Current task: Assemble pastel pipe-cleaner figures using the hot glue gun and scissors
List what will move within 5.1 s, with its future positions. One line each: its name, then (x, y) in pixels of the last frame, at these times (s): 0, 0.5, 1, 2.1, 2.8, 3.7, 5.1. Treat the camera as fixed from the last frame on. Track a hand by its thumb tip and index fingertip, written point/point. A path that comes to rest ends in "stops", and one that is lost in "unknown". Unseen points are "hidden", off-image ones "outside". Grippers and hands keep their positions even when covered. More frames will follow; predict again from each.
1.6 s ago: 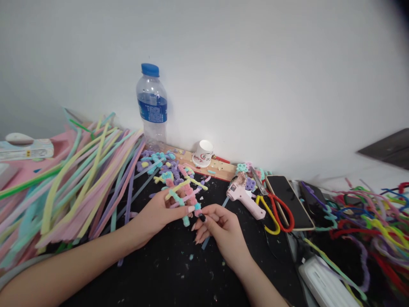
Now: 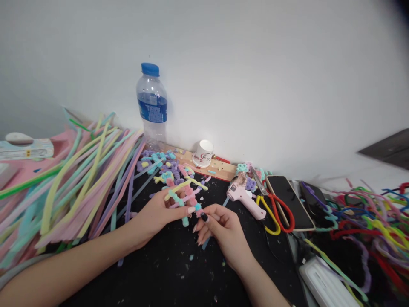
left hand: (195, 207)/(193, 197) (195, 207)/(192, 199) (194, 208)/(192, 200) (195, 207)/(188, 204) (195, 209)/(189, 207) stops

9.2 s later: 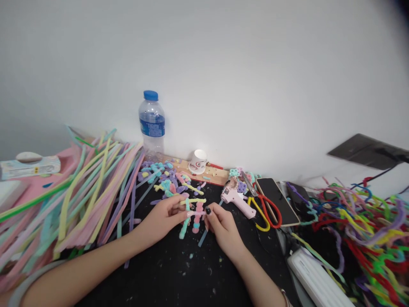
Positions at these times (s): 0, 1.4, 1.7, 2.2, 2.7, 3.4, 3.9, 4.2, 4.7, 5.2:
short pink pipe-cleaner piece: hidden hidden hidden hidden (189, 165) (210, 199) (209, 201) (207, 205) stops
left hand: (192, 212)/(191, 208) (165, 181)/(160, 193) (165, 180)/(159, 196) (168, 182)/(165, 192) (182, 215)/(174, 223) (174, 194)/(155, 202) (174, 192)/(165, 201) (175, 194)/(166, 203) (170, 189)/(166, 187) (166, 185)/(166, 177)
right hand: (208, 210)/(208, 225) (211, 195)/(207, 199) (189, 175)/(190, 169) (188, 172)/(189, 170) (194, 174)/(191, 174) (217, 207)/(213, 205) (216, 209)/(211, 208) (214, 212)/(209, 210) stops

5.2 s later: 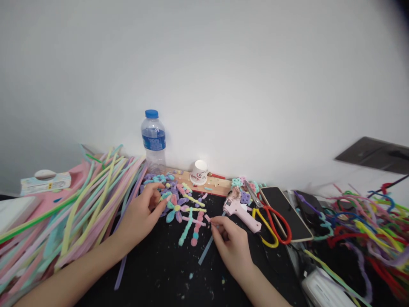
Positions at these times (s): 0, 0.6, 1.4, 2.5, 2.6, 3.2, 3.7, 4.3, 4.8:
short pink pipe-cleaner piece: (207, 218) (190, 239) (191, 245) (192, 249) (200, 243) (197, 246) (198, 246) (195, 244) (192, 241)
left hand: (165, 197)/(165, 190) (187, 236)/(190, 242) (186, 238)/(175, 251) (185, 244)/(180, 256) (188, 235)/(185, 247) (195, 246)/(194, 246) (194, 247)/(191, 252) (193, 241)/(193, 246) (188, 233)/(188, 247)
right hand: (214, 227)/(210, 224) (202, 247)/(192, 244) (198, 250)/(199, 262) (200, 251)/(202, 267) (207, 240)/(208, 258) (205, 240)/(212, 258) (205, 240)/(210, 259) (204, 241)/(203, 253) (201, 247)/(197, 258)

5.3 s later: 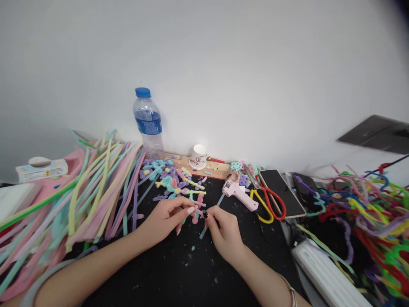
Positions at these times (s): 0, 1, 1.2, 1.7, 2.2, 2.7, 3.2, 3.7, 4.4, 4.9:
short pink pipe-cleaner piece: (199, 212) (191, 200) (187, 195) (185, 192) (184, 192) (188, 198) stops
pink hot glue gun: (236, 190) (230, 187) (234, 189) (249, 179) (237, 195) (226, 202) stops
left hand: (193, 207)/(197, 211) (187, 200)/(190, 206) (184, 196)/(186, 199) (181, 192)/(183, 197) (182, 194)/(184, 199) (186, 199)/(187, 206) (187, 199)/(189, 205) (186, 200)/(189, 205) stops
right hand: (209, 215)/(206, 227) (230, 200)/(230, 184) (239, 198)/(243, 182) (246, 186)/(245, 185) (232, 193)/(224, 198) (217, 205)/(216, 208) stops

